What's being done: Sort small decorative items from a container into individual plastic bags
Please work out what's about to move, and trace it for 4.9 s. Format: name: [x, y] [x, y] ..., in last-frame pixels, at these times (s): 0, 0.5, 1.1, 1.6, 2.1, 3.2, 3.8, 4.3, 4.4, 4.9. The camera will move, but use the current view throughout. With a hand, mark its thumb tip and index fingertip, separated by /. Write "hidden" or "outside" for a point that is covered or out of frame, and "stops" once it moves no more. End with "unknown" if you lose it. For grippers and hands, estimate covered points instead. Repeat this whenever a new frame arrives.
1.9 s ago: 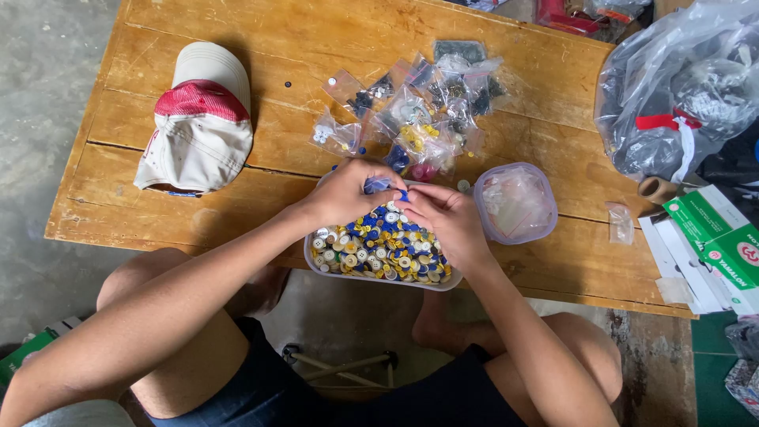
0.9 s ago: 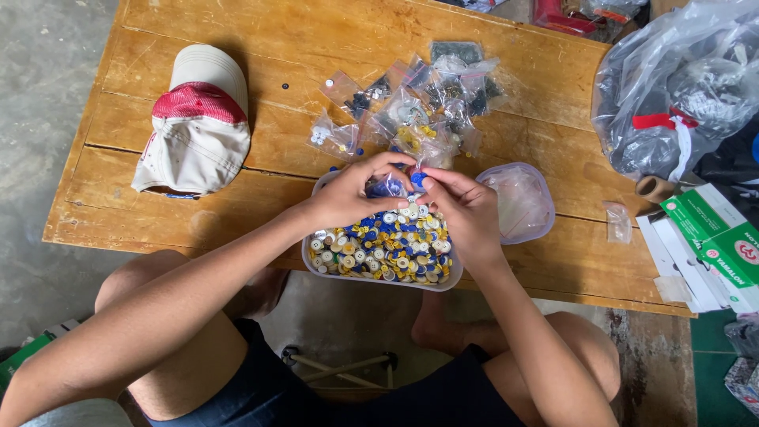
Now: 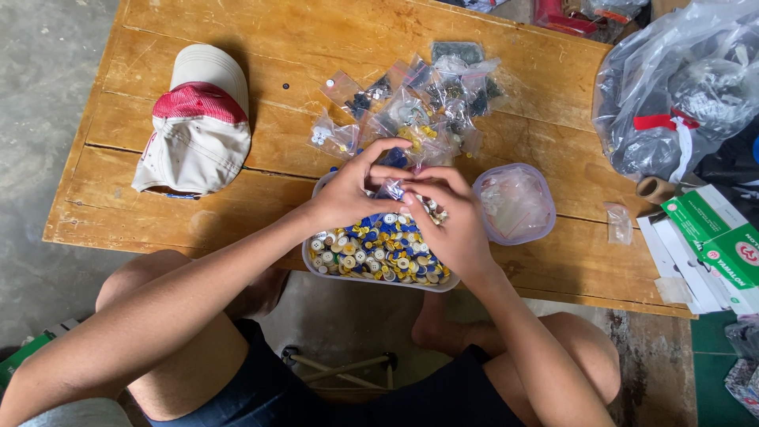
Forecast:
small clear zip bag of blue buttons: [391, 190] [395, 187] [374, 153] [376, 161] [379, 178] stops
blue button: hidden hidden hidden hidden [390, 197] hidden [410, 193] [407, 194] [406, 194] [403, 202]
left hand: [407, 214]/[412, 146] [412, 208]/[410, 164] [395, 148]/[387, 148] [389, 157]/[383, 146] [392, 206]/[387, 174] [390, 202]/[407, 176] [390, 196]/[412, 178] [392, 191]/[409, 180] [392, 193]/[409, 180] [400, 193]/[410, 183]
right hand: [410, 192]/[404, 185] [411, 192]/[403, 182] [372, 229]/[362, 215] [362, 231]/[359, 221] [389, 211]/[389, 201] [401, 199]/[395, 184] [407, 200]/[402, 186] [406, 199]/[399, 186] [405, 198]/[398, 185] [410, 199]/[401, 192]

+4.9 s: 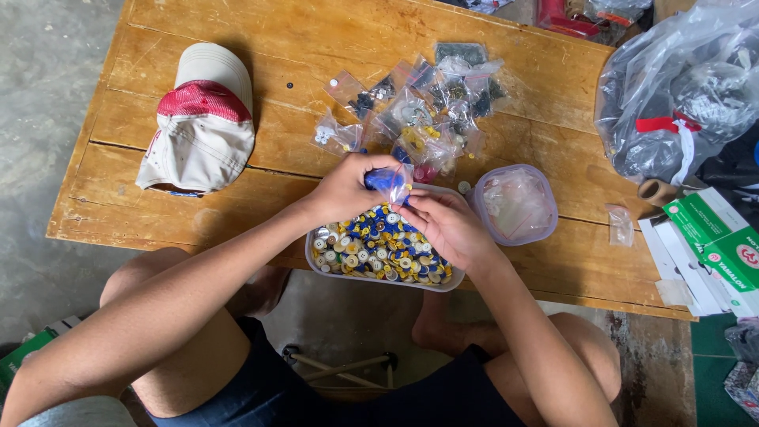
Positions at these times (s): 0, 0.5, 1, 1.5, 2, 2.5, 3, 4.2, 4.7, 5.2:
small clear zip bag of blue buttons: [387, 181] [382, 171] [386, 189] [386, 181] [388, 195] [394, 202] [398, 201] [374, 162] stops
blue button: [406, 202] [405, 195] [407, 199] [408, 193] [419, 184] hidden hidden hidden hidden hidden
left hand: [403, 192]/[413, 182] [399, 185]/[407, 174] [386, 191]/[408, 182] [392, 192]/[405, 185] [410, 224]/[404, 196] [413, 224]/[403, 205] [418, 219]/[414, 202] [393, 161]/[383, 146] [393, 154]/[387, 156] [395, 174]/[390, 164]
right hand: [413, 199]/[404, 192] [410, 196]/[399, 183] [407, 196]/[398, 184] [410, 195]/[403, 184] [420, 190]/[414, 178] [422, 198]/[399, 182] [422, 201]/[398, 173] [391, 233]/[384, 218] [374, 237]/[378, 220] [378, 228]/[372, 223]

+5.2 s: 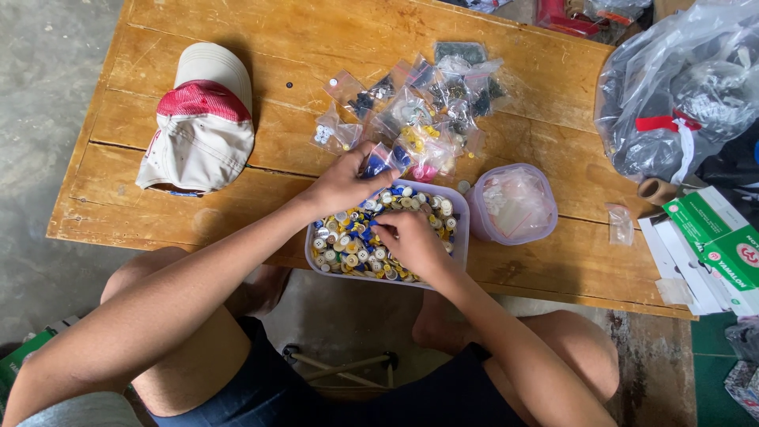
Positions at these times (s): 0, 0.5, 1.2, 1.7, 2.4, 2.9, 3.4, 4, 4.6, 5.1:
small clear zip bag of blue buttons: [378, 163] [381, 178] [379, 174] [381, 179] [383, 177] [382, 188] [386, 187] [374, 194] [372, 222] [372, 221]
blue button: [374, 223] [391, 212] [398, 195] [400, 204] [406, 189] [416, 181] hidden hidden hidden hidden
left hand: [395, 174]/[389, 164] [392, 203]/[393, 177] [392, 196]/[399, 170] [394, 201]/[402, 175] [396, 200]/[404, 177] [393, 206]/[395, 189] [400, 196]/[399, 185] [377, 211]/[381, 198] [369, 234]/[378, 219] [367, 233]/[376, 219]
right hand: [378, 228]/[372, 223] [396, 211]/[385, 199] [399, 196]/[392, 189] [398, 197]/[395, 184] [400, 201]/[399, 183] [407, 187]/[412, 175] [413, 188]/[403, 167] [386, 238]/[380, 222] [381, 237]/[383, 227] [373, 235]/[378, 226]

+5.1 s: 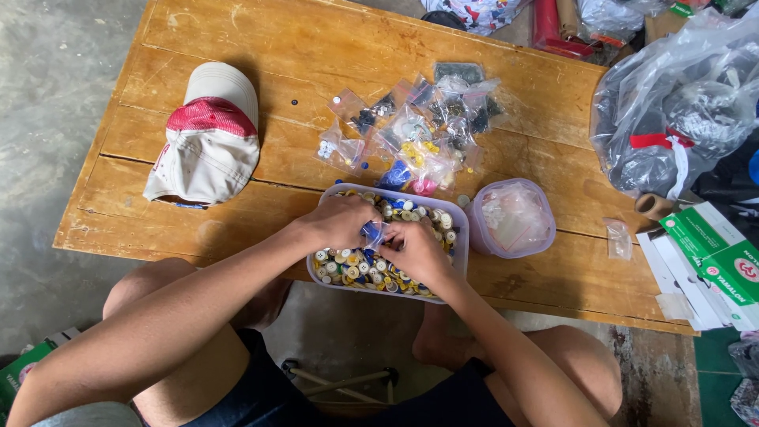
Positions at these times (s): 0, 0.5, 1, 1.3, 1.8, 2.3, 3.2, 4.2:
small clear zip bag of blue buttons: [374, 232] [369, 226] [374, 198] [376, 192] [372, 182] [376, 198] [371, 193] [389, 195]
blue button: hidden hidden [389, 216] [395, 210] [397, 208] [397, 209] [418, 197] hidden
left hand: [368, 245]/[378, 231] [363, 238]/[376, 222] [386, 215]/[390, 203] [389, 210]/[393, 199] [385, 200]/[393, 185] [390, 218]/[398, 197] [387, 215]/[387, 198] [407, 218]/[402, 195]
right hand: [375, 247]/[380, 238] [374, 248]/[374, 236] [391, 216]/[388, 203] [398, 210]/[393, 196] [405, 206]/[394, 194] [398, 214]/[395, 197] [419, 206]/[413, 186] [427, 213]/[420, 194]

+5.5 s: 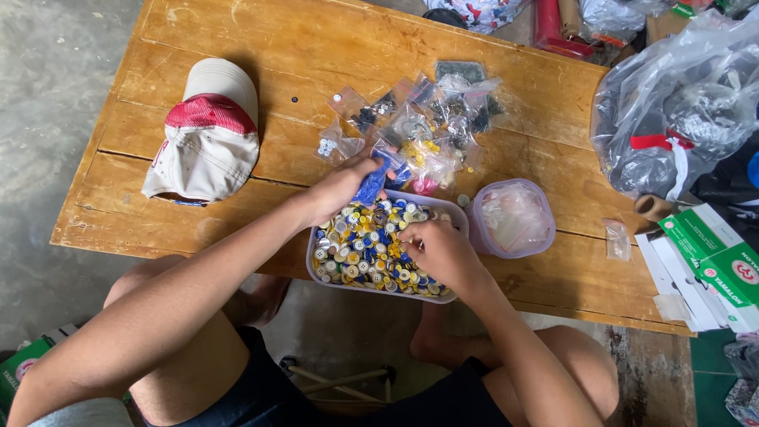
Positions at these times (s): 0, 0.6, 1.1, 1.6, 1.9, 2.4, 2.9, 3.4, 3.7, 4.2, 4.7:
small clear zip bag of blue buttons: [374, 178] [379, 204] [381, 218] [376, 198] [379, 195] [383, 195] [382, 189] [381, 197] [380, 215] [378, 221] [379, 223]
blue button: hidden hidden hidden [389, 221] [394, 216] [397, 212] [398, 208] [401, 216] hidden hidden hidden
left hand: [385, 162]/[392, 168] [382, 226]/[390, 188] [375, 238]/[393, 198] [382, 222]/[387, 184] [390, 223]/[396, 190] [393, 230]/[399, 194] [394, 217]/[402, 189] [388, 223]/[396, 198] [378, 237]/[390, 216] stops
right hand: [407, 244]/[401, 240] [387, 248]/[383, 234] [394, 245]/[390, 238] [397, 229]/[391, 221] [397, 225]/[394, 212] [397, 216]/[396, 205] [397, 216]/[397, 204] [398, 226]/[400, 214] [400, 238]/[395, 234] [393, 250]/[388, 240] [390, 248]/[386, 242]

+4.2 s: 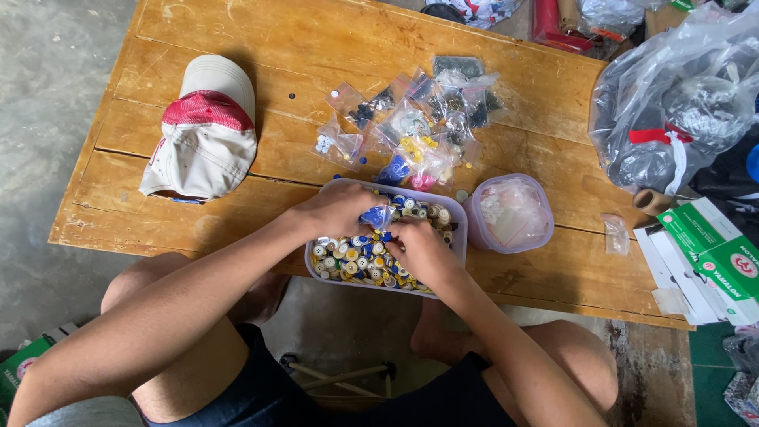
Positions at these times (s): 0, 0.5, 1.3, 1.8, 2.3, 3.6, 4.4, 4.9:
small clear zip bag of blue buttons: [376, 216] [377, 217] [378, 184] [380, 182] [382, 199] [377, 172] [379, 198] [378, 197]
blue button: hidden hidden [395, 208] [399, 203] [404, 196] hidden hidden hidden
left hand: [369, 234]/[383, 211] [373, 236]/[385, 211] [388, 208]/[392, 191] [395, 205]/[395, 188] [397, 216]/[398, 198] [387, 165]/[386, 178] [394, 224]/[389, 203] [384, 216]/[385, 194]
right hand: [391, 245]/[386, 235] [388, 243]/[385, 237] [398, 210]/[395, 203] [402, 204]/[397, 197] [411, 200]/[405, 190] [402, 216]/[397, 215] [384, 229]/[382, 224] [402, 231]/[396, 218]

